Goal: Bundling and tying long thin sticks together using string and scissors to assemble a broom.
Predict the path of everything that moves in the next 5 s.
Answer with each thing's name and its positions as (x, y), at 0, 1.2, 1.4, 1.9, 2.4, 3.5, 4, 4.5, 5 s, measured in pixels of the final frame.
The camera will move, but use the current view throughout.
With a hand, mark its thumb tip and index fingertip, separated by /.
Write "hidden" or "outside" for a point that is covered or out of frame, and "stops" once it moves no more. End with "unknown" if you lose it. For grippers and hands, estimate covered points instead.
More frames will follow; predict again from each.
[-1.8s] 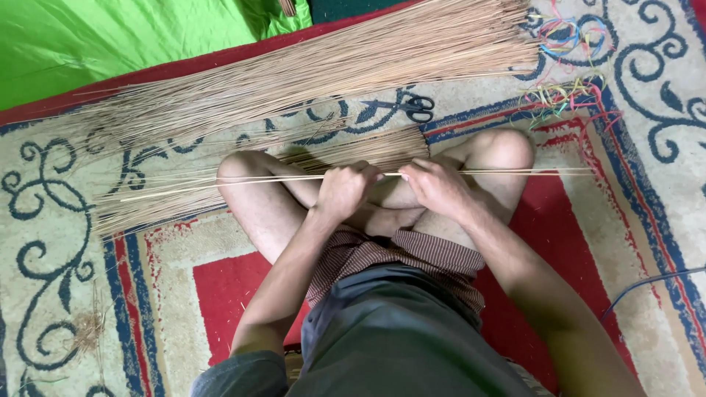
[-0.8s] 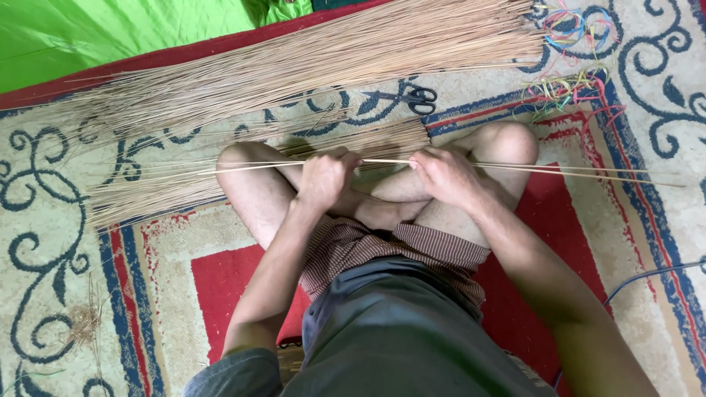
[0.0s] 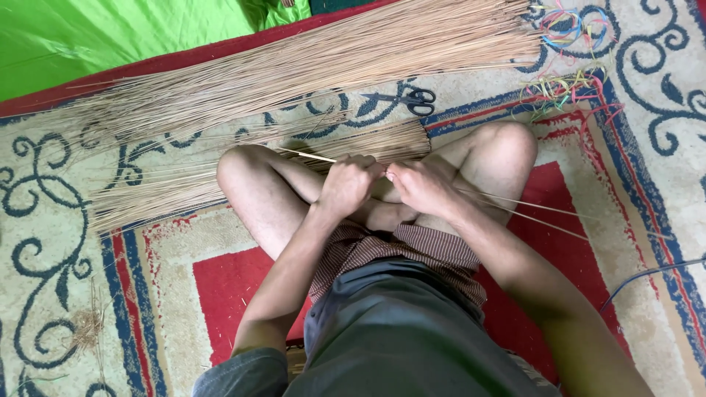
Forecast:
black-handled scissors: (408, 99) (408, 99) (408, 99) (411, 88) (372, 94) (356, 100) (363, 111) (389, 87) (401, 94)
few long thin sticks: (455, 190) (474, 203) (453, 200) (424, 177) (410, 173) (410, 178) (428, 193) (422, 212) (424, 223)
left hand: (375, 175)/(375, 177) (352, 146)/(360, 130) (353, 136)/(357, 123) (351, 133)/(356, 124) (347, 131)/(352, 122) (351, 132)/(357, 125) (352, 135)/(359, 130) (327, 144)/(331, 137) (324, 122)/(329, 115)
right hand: (396, 182)/(398, 186) (384, 161)/(380, 174) (379, 152)/(377, 163) (428, 97)/(429, 84) (385, 110)/(395, 103) (368, 114)/(382, 84) (372, 124)/(382, 94) (410, 96)/(404, 86) (373, 148)/(370, 153)

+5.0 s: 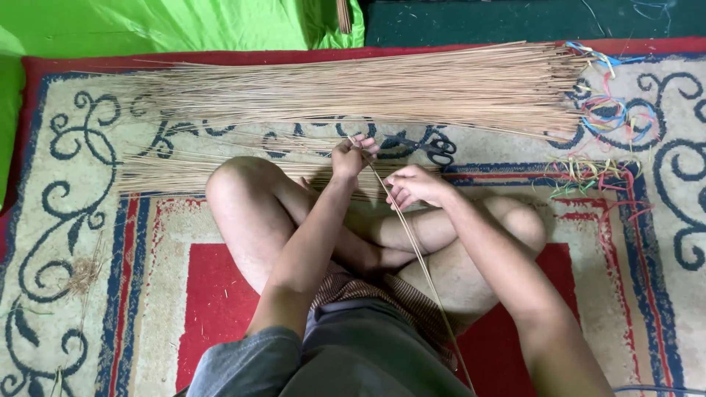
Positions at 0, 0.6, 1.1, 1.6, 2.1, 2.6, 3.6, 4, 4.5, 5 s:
few long thin sticks: (419, 258) (446, 236) (472, 156) (418, 137) (399, 141) (367, 144) (299, 151) (300, 153) hidden hidden
left hand: (354, 141)/(361, 136) (311, 136)/(316, 127) (296, 126)/(268, 129) (331, 132)/(335, 137) (363, 139)/(365, 139) (351, 150)/(348, 145) (338, 154)/(337, 152) (339, 160)/(334, 157) (337, 149)/(333, 145) (334, 155)/(334, 149)
right hand: (391, 178)/(388, 181) (387, 185)/(382, 192) (384, 144)/(384, 152) (384, 138)/(385, 143) (386, 147)/(383, 145) (415, 149)/(416, 146) (450, 163)/(451, 162) (448, 165)/(450, 161) (449, 153)/(453, 151) (392, 163)/(393, 142)

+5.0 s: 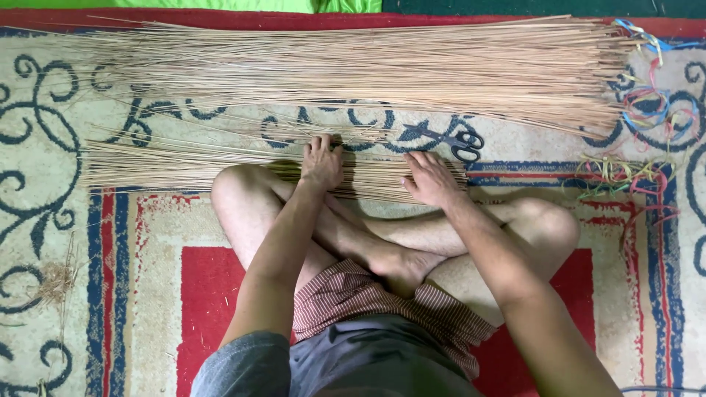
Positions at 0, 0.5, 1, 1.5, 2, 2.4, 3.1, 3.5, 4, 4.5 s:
few long thin sticks: hidden hidden hidden hidden (348, 95) (344, 98) (386, 158) (415, 184) (380, 165) (340, 159)
left hand: (337, 162)/(337, 154) (343, 162)/(334, 153) (343, 161)/(333, 152) (322, 129)/(315, 118) (320, 131)/(313, 116) (322, 128)/(321, 111) (336, 153)/(340, 156) (405, 195)/(405, 185) (349, 166)/(347, 164) (416, 183)/(412, 181)
right hand: (405, 180)/(406, 155) (403, 185)/(403, 163) (402, 184)/(404, 161) (382, 130)/(382, 123) (374, 104)/(376, 102) (372, 107)/(374, 104) (447, 167)/(446, 165) (437, 188)/(437, 186) (484, 191)/(485, 188) (441, 187)/(439, 187)

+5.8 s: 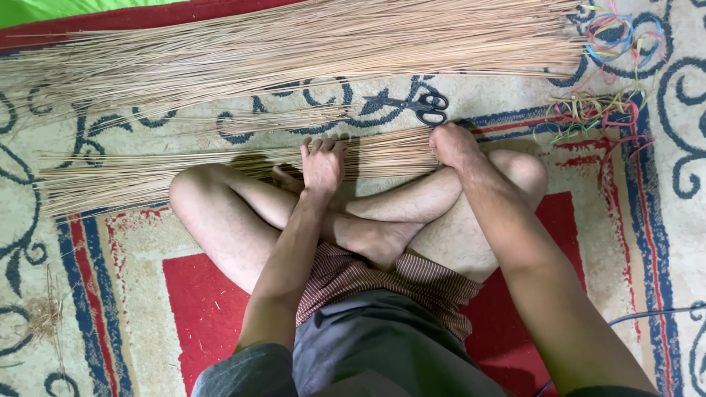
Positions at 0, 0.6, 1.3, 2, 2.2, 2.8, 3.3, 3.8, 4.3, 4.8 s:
few long thin sticks: (254, 153) (253, 153) (264, 179) (270, 193) (268, 195) (281, 186) (318, 173) (365, 159) (410, 158) (448, 167)
left hand: (347, 150)/(341, 148) (347, 151)/(342, 150) (344, 160)/(345, 159) (346, 177)/(348, 179) (346, 178)/(346, 181) (348, 172)/(347, 173) (398, 174)/(397, 173) (351, 161)/(351, 165) (365, 167)/(361, 161) (377, 165)/(376, 167)
right hand: (437, 150)/(435, 154) (432, 149)/(431, 152) (457, 141)/(462, 131) (475, 151)/(482, 136) (471, 152)/(480, 135) (478, 154)/(506, 133) (427, 174)/(420, 171) (449, 174)/(445, 168) (442, 162)/(438, 164) (411, 172)/(411, 167)

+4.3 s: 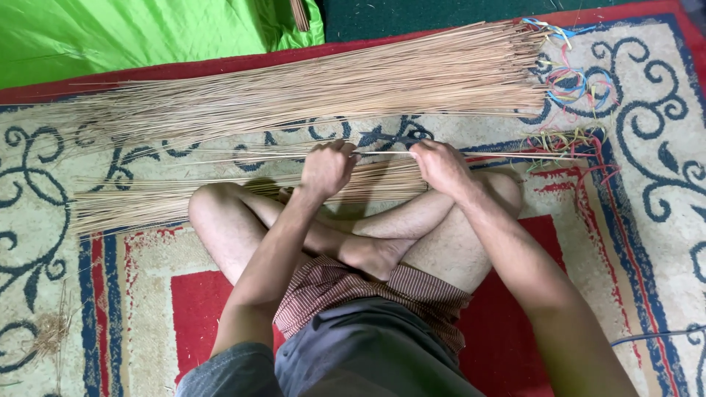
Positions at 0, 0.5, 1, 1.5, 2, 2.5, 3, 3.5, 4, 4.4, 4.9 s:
black-handled scissors: (402, 138) (402, 138) (402, 138) (402, 138) (402, 138) (402, 138) (415, 122) (406, 122) (367, 120) (361, 121) (358, 122)
few long thin sticks: (392, 152) (425, 161) (465, 160) (476, 158) (503, 194) (471, 212) (430, 226) (423, 207) (420, 205) stops
left hand: (353, 157)/(351, 154) (365, 163)/(365, 166) (343, 156)/(346, 160) (349, 159)/(346, 160) (370, 156)/(368, 150) (342, 137)/(348, 124) (336, 152)/(342, 146) (349, 153)/(355, 147) stops
right hand: (419, 157)/(417, 159) (393, 165)/(393, 161) (413, 162)/(413, 163) (423, 158)/(422, 162) (407, 164)/(404, 170) (402, 169)/(394, 172) (433, 125)/(433, 122) (428, 132)/(430, 121) (370, 130)/(394, 117) (370, 134)/(389, 112) (368, 133)/(385, 113)

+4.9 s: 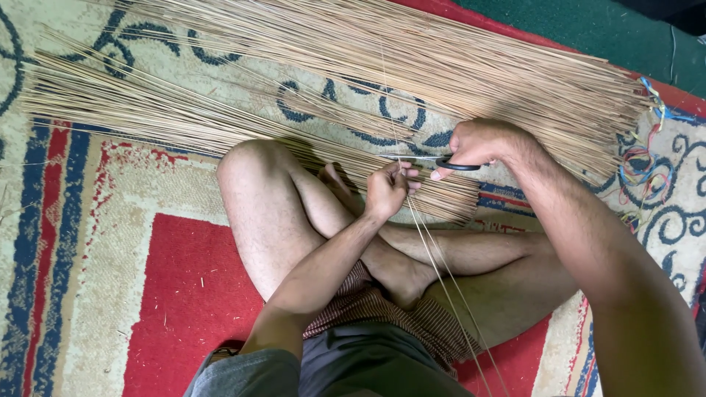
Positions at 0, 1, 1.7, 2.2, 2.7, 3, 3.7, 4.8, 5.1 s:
black-handled scissors: (436, 160) (458, 148) (455, 170) stops
few long thin sticks: (445, 272) (437, 280) (487, 266) (550, 283) (503, 254) (455, 233) (361, 188) (305, 143) (304, 141)
left hand: (401, 172)/(410, 167) (391, 170)/(400, 166) (338, 125)/(347, 117) (436, 224)/(449, 205) (372, 192)/(370, 191) (426, 227)/(423, 222) (411, 218)/(405, 214) (363, 169)/(357, 165) (360, 167)/(352, 162)
right hand: (439, 180)/(470, 167) (477, 170)/(478, 157) (457, 233)/(443, 240) (442, 220)/(436, 206) (480, 242)/(475, 237) (442, 228)/(439, 222) (445, 229)/(438, 225) (455, 213)/(453, 209) (456, 212)/(455, 207)

